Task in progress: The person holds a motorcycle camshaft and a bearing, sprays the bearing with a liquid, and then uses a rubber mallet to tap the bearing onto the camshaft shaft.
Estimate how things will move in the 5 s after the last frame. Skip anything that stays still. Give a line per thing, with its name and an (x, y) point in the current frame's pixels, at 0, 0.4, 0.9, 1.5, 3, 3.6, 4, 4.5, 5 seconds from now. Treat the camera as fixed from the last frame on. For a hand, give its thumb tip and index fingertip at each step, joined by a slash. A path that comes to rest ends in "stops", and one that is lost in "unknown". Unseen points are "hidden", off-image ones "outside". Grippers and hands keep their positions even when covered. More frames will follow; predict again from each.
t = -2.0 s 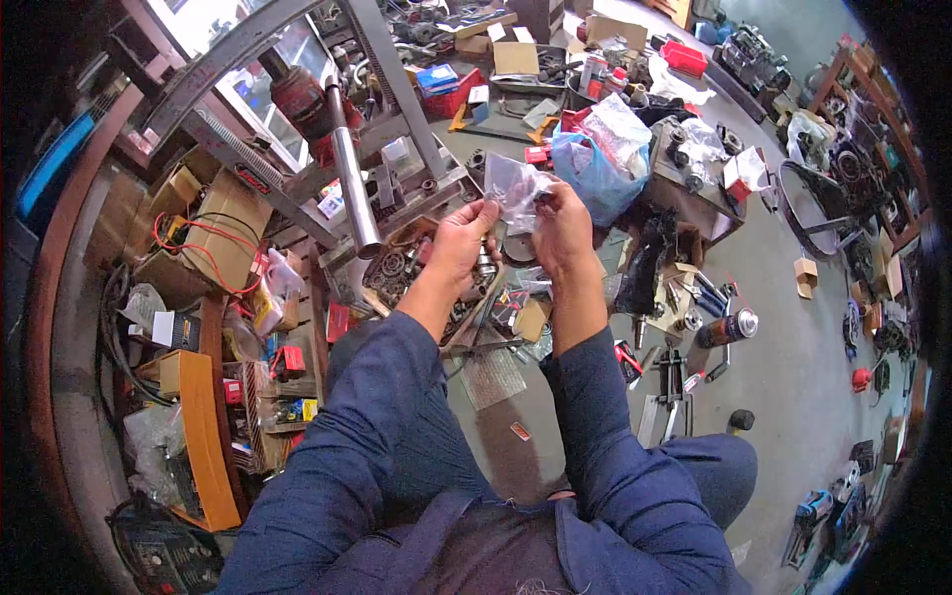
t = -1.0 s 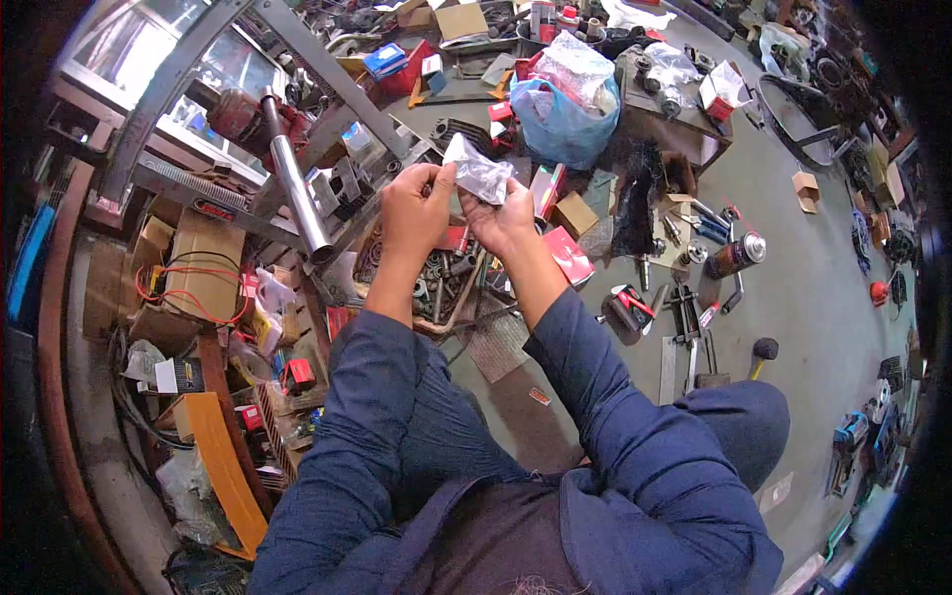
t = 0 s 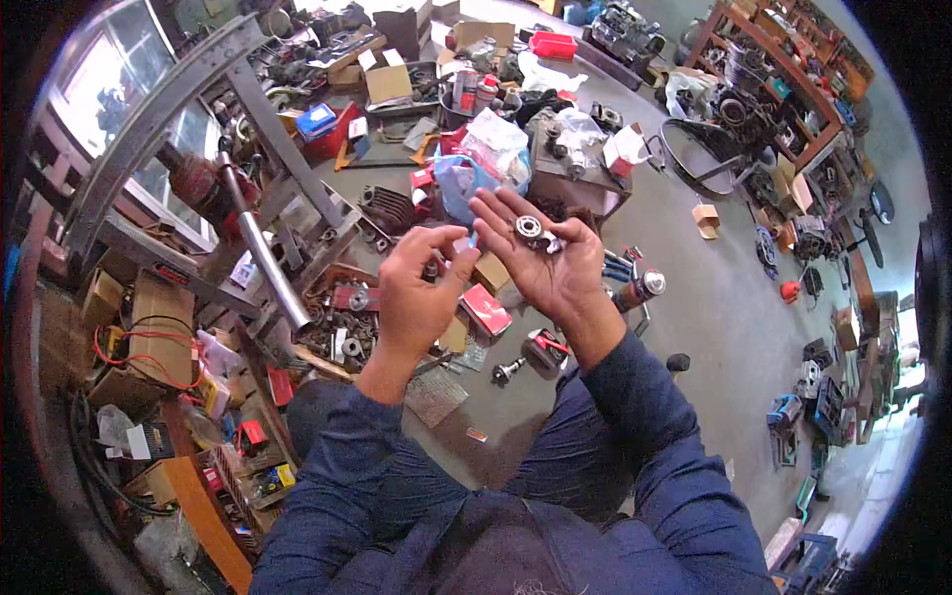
small clear plastic bag: (391, 251) (425, 275) stops
steel motorcycle camshaft: (436, 266) hidden hidden hidden (471, 336) (471, 344) (482, 328) hidden hidden
small ball bearing: (528, 228) (532, 279) (512, 282) (526, 281) hidden hidden (536, 289) (522, 292) (525, 289)
C-shaped metal cam weight: (552, 244) (554, 301) (532, 300) (540, 303) hidden hidden (554, 300) (538, 309) (538, 307)
left hand: (467, 252)/(456, 238) (524, 327)/(516, 313) (523, 315)/(515, 299) (518, 308)/(511, 289) (500, 426)/(416, 277) (506, 422)/(437, 277) (508, 313)/(505, 302) (527, 328)/(513, 308) (517, 320)/(510, 307)
right hand: (563, 226)/(500, 190) (569, 263)/(507, 234) (543, 265)/(494, 244) (551, 259)/(505, 240) (487, 335)/(486, 313) (495, 331)/(477, 312) (571, 250)/(515, 239) (574, 257)/(500, 245) (566, 259)/(505, 245)

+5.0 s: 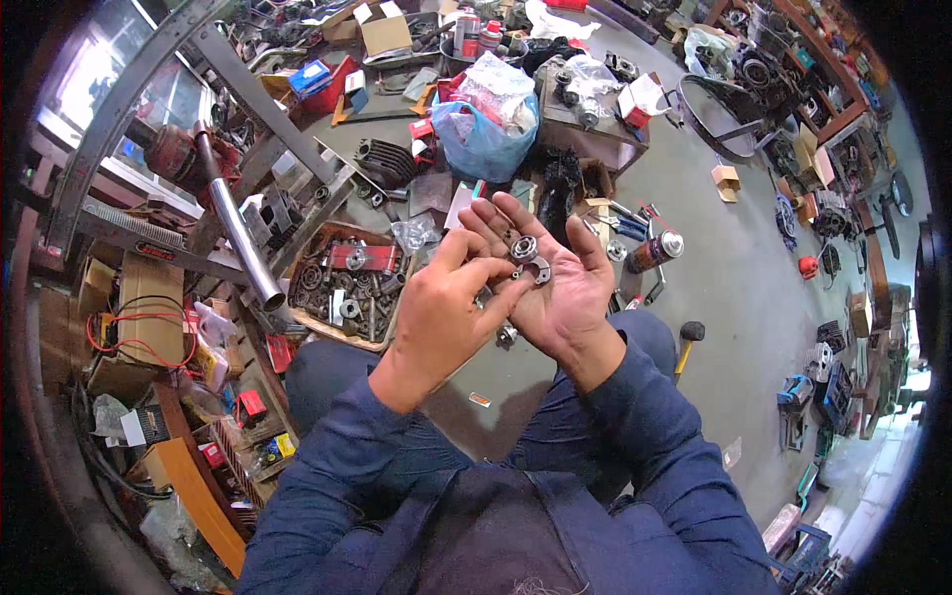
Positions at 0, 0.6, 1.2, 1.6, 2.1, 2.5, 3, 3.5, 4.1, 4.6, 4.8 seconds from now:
steel motorcycle camshaft: hidden (453, 286) (426, 308) (428, 291) (470, 293) (442, 277) (432, 289) (439, 276) (435, 262) (435, 268) (434, 270)
small ball bearing: (524, 248) hidden hidden (526, 250) (522, 252) hidden hidden hidden (524, 248) (522, 261) (510, 269)
C-shaped metal cam weight: (538, 269) hidden hidden (543, 270) (536, 273) hidden hidden hidden (537, 265) (541, 281) (526, 287)
left hand: (514, 284)/(507, 269) (496, 274)/(483, 258) (425, 393)/(356, 233) (460, 282)/(429, 226) (500, 274)/(497, 259) (475, 253)/(473, 252) (378, 243)/(429, 201) (410, 289)/(402, 195) (420, 268)/(404, 204) (493, 274)/(495, 255) (486, 270)/(483, 255)
right hand: (572, 215)/(501, 198) (510, 239)/(497, 257) (481, 291)/(472, 288) (534, 218)/(519, 230) (533, 217)/(522, 225) (532, 224)/(510, 230) (477, 262)/(468, 268) (456, 292)/(461, 280) (523, 232)/(486, 206) (539, 251)/(473, 208) (528, 259)/(462, 216)

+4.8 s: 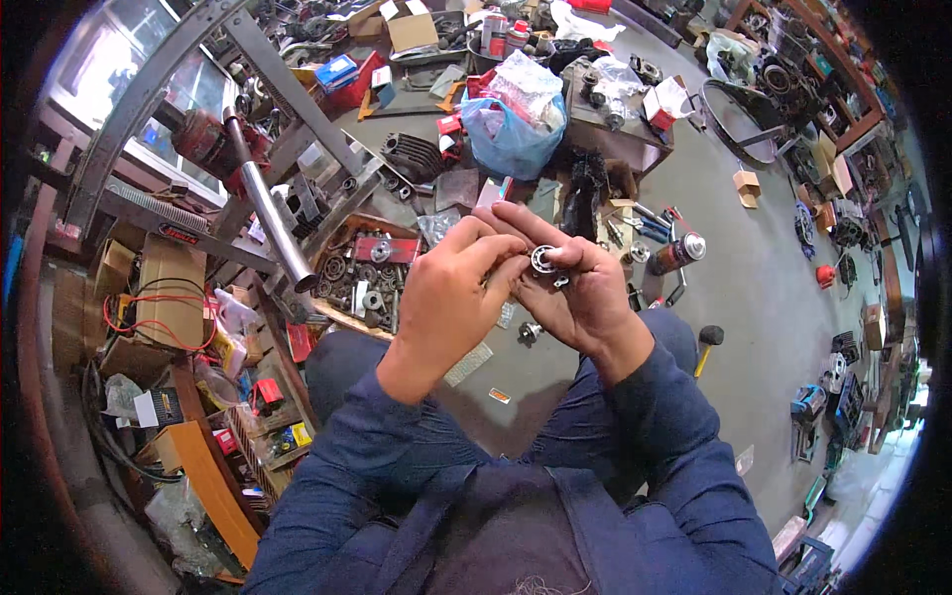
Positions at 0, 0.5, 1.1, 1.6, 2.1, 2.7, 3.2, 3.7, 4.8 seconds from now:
steel motorcycle camshaft: (472, 258) (470, 263) (464, 271) (468, 262) (454, 266) (472, 285) (485, 300) (480, 305) (464, 309)
C-shaped metal cam weight: (559, 278) hidden hidden hidden (577, 267) hidden hidden hidden hidden
tiny metal pin: hidden (517, 233) (479, 264) (477, 266) (489, 241) (503, 223) (517, 232) (518, 241) (512, 255)
left hand: (521, 260)/(519, 245) (507, 240)/(506, 230) (406, 228)/(443, 170) (429, 267)/(415, 175) (492, 247)/(486, 223) (495, 234)/(497, 225) (504, 238)/(511, 231) (500, 233)/(514, 245) (499, 246)/(507, 267)
right hand: (563, 250)/(498, 207) (533, 230)/(511, 238) (492, 275)/(484, 268) (484, 282)/(486, 268) (579, 249)/(516, 195) (539, 233)/(512, 211) (518, 240)/(516, 238) (524, 255)/(529, 237) (524, 271)/(523, 248)

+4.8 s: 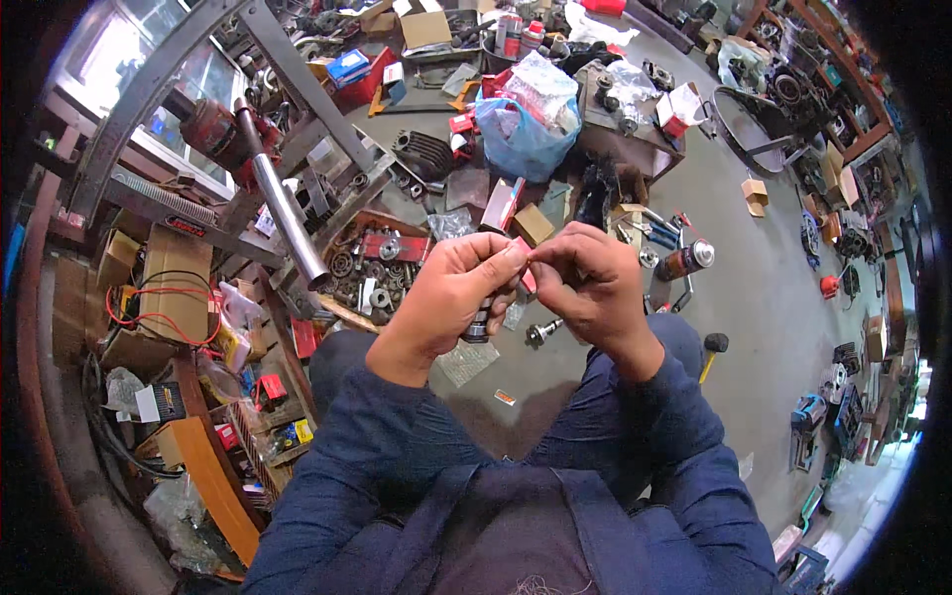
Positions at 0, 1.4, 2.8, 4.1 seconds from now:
steel motorcycle camshaft: (479, 312) (474, 312) (481, 292) (484, 243)
tiny metal pin: (528, 259) (526, 279) (531, 262) (557, 222)
left hand: (516, 250)/(522, 271) (522, 271)/(519, 286) (522, 267)/(520, 279) (514, 266)/(485, 193)
right hand: (540, 275)/(540, 252) (534, 292)/(533, 269) (539, 273)/(544, 254) (566, 224)/(561, 216)

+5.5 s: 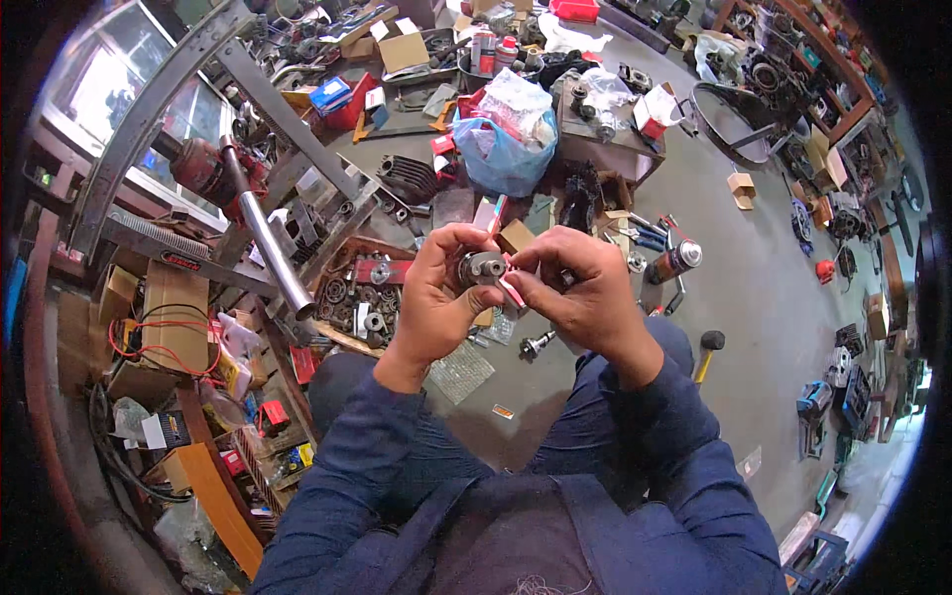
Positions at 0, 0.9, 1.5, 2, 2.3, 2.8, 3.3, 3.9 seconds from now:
steel motorcycle camshaft: (480, 269) (485, 279) (479, 271) (460, 252) (450, 250) (477, 273) (461, 269) (439, 248)
small ball bearing: hidden hidden hidden (574, 238) (570, 249) hidden hidden (609, 255)
C-shaped metal cam weight: hidden hidden hidden (593, 255) (575, 258) (577, 240) (569, 237) (594, 209)
left hand: (506, 299)/(482, 232) (484, 309)/(484, 248) (450, 257)/(478, 234) (433, 255)/(471, 215) (432, 253)/(459, 216) (512, 287)/(486, 240) (494, 279)/(477, 241) (455, 256)/(452, 225)
right hand: (517, 279)/(521, 262) (511, 287)/(518, 264) (546, 254)/(536, 230) (615, 249)/(551, 190) (583, 254)/(555, 217) (570, 263)/(570, 218) (582, 213)/(548, 207) (602, 214)/(583, 196)

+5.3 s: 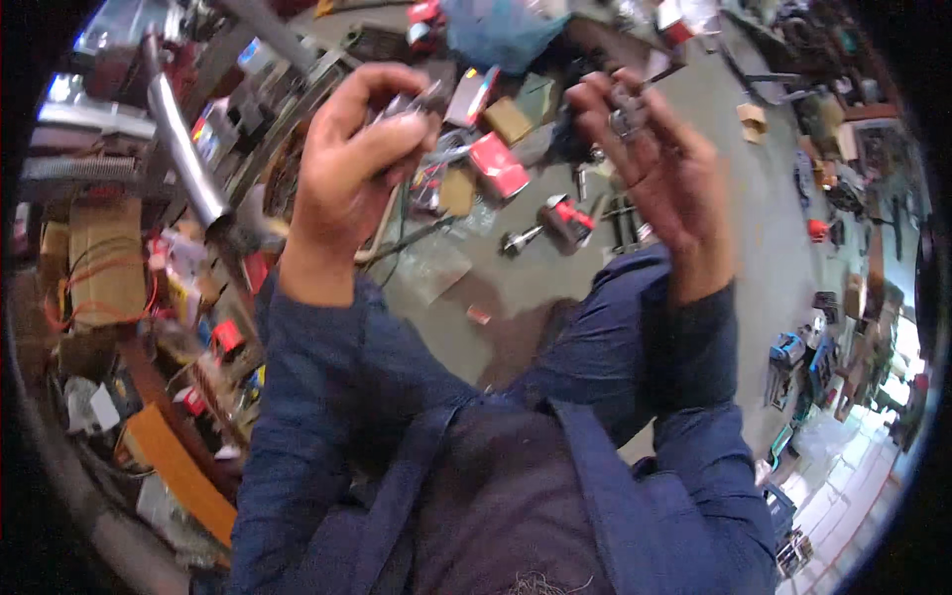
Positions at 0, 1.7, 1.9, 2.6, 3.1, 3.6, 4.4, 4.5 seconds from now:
steel motorcycle camshaft: (408, 110) (495, 182) (492, 182) (488, 182) (486, 181) (483, 177) (489, 173) (490, 170)
small ball bearing: (623, 122) (579, 157) (572, 157) (569, 157) hidden hidden (566, 154) hidden
C-shaped metal cam weight: (625, 98) (553, 171) (546, 174) (541, 176) (538, 177) (530, 178) (532, 152) (532, 147)
left hand: (414, 119)/(423, 82) (507, 201)/(478, 99) (512, 202)/(473, 96) (514, 193)/(451, 101) (511, 192)/(448, 95) (503, 200)/(443, 86) (465, 125)/(464, 102) (460, 127)/(472, 108)
right hand: (660, 91)/(618, 76) (548, 188)/(542, 112) (541, 189)/(541, 115) (534, 190)/(532, 130) (536, 199)/(523, 142) (531, 200)/(517, 130) (532, 188)/(521, 118) (534, 173)/(519, 129)

